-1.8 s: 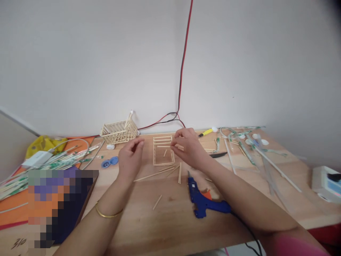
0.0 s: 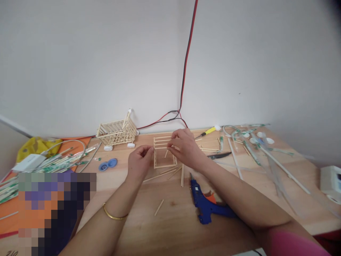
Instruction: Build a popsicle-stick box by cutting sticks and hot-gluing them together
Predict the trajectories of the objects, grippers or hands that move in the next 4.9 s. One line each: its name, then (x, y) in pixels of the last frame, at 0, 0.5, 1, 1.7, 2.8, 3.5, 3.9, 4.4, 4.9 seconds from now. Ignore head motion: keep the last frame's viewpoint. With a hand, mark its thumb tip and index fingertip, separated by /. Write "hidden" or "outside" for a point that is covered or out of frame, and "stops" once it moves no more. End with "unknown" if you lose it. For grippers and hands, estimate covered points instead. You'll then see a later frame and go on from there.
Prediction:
blue hot glue gun: (205, 206) (205, 206) (204, 204) (221, 189) hidden (221, 193) (219, 193) (226, 206) (213, 212)
short wooden stick: (182, 176) (182, 176) (182, 176) hidden (187, 176) (185, 180) (185, 181) (181, 184) (177, 182)
left hand: (153, 149)/(154, 150) (152, 149)/(152, 151) (166, 178)/(165, 183) (179, 183)/(179, 182) (189, 188)/(185, 187) (187, 188)/(184, 187) (188, 189)/(185, 189) (190, 187)/(185, 182) (185, 185)/(177, 183)
right hand: (169, 148)/(169, 147) (186, 143)/(183, 142) (221, 217)/(213, 207) (235, 216)/(230, 200) unknown

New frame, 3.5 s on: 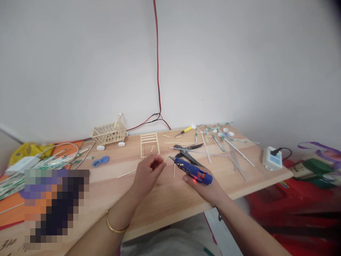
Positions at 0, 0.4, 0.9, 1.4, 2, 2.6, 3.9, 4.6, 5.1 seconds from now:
blue hot glue gun: (191, 169) (190, 169) (193, 176) (186, 183) (185, 174) (185, 185) stops
short wooden stick: (164, 161) (164, 161) (160, 162) (156, 160) (156, 158) (159, 160) (148, 145) stops
left hand: (164, 164)/(162, 165) (164, 165)/(163, 166) (164, 160)/(162, 160) (160, 158)/(156, 160) (159, 157)/(155, 160) (163, 159)/(159, 162) (138, 144)/(137, 147) (141, 146)/(141, 148) (141, 146)/(142, 148)
right hand: (183, 177)/(183, 175) (183, 176)/(182, 175) (185, 185)/(189, 184) (178, 192)/(189, 193) (180, 186)/(188, 181) (190, 184)/(187, 177) (151, 145)/(153, 146) (147, 145)/(149, 147) (148, 145)/(150, 147)

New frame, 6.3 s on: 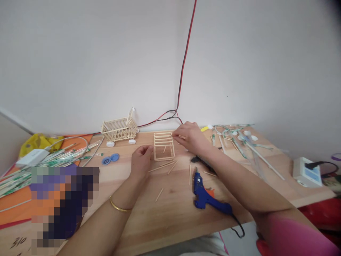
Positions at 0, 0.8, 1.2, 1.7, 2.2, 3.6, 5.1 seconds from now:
left hand: (153, 146)/(153, 148) (155, 148)/(154, 146) (155, 149)/(155, 145) (155, 148)/(154, 145) (150, 147)/(146, 157) (157, 153)/(159, 147) (155, 152)/(157, 148)
right hand: (174, 137)/(174, 139) (174, 148)/(174, 146) (174, 147)/(176, 145) (178, 144)/(178, 145) (186, 153)/(181, 152) (176, 158)/(173, 156) (164, 146)/(165, 147)

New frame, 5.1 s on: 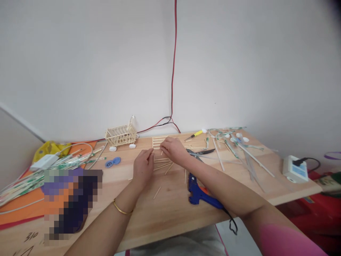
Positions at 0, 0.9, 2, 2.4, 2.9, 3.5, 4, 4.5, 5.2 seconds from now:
blue hot glue gun: (196, 191) (196, 191) (196, 191) (196, 191) (204, 190) (210, 162) (204, 164) (214, 188) (212, 185)
short wooden stick: (157, 192) (157, 192) (166, 174) (163, 174) (156, 175) stops
short wooden stick: (185, 176) (185, 176) (185, 176) (185, 176) (186, 172) (187, 172) (187, 178) (178, 170) (179, 170)
left hand: (153, 154)/(155, 150) (137, 147)/(139, 155) (169, 182)/(168, 173) (164, 181)/(163, 181) (181, 173)/(180, 175) (180, 180)/(179, 177) (191, 183)/(190, 184) (180, 176)/(178, 185) (180, 176)/(178, 183)
right hand: (161, 148)/(162, 149) (191, 145)/(189, 149) (210, 186)/(203, 183) (211, 188)/(206, 184) (220, 202)/(209, 192) (203, 168)/(204, 171) (196, 174)/(196, 175) (206, 195)/(212, 197) (203, 191)/(209, 193)

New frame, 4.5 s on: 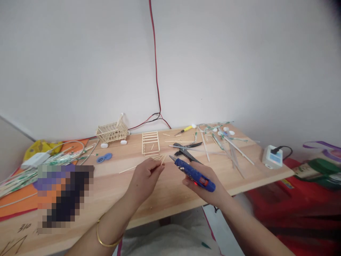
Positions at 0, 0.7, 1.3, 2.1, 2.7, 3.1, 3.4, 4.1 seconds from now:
blue hot glue gun: (193, 174) (191, 171) (191, 171) (185, 181) (182, 175) stops
short wooden stick: (163, 161) (163, 161) (160, 157) (157, 156) (157, 152) (162, 159) (158, 158) (148, 146)
left hand: (163, 165)/(162, 173) (163, 165)/(162, 172) (163, 162)/(162, 167) (161, 156)/(160, 161) (159, 160)/(154, 159) (161, 162)/(159, 164) (160, 165)/(158, 168) (140, 148)/(142, 146)
right hand: (184, 180)/(190, 181) (182, 177)/(188, 178) (182, 175)/(189, 177) (177, 187)/(190, 189) (188, 186)/(186, 172) (167, 156)/(165, 157) (162, 161)/(164, 164) (153, 144)/(153, 144)

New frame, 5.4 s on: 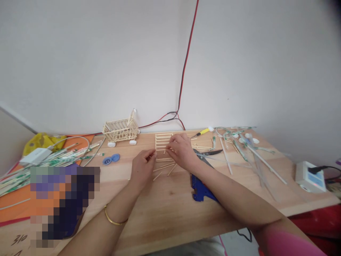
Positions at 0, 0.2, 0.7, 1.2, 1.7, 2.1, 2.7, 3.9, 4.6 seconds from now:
right hand: (167, 149)/(167, 150) (167, 150)/(167, 150) (167, 150)/(167, 150) (168, 150)/(167, 149) (180, 147)/(179, 148) (178, 148)/(178, 150) (163, 150)/(165, 152) (163, 150)/(165, 151) (167, 145)/(167, 147)

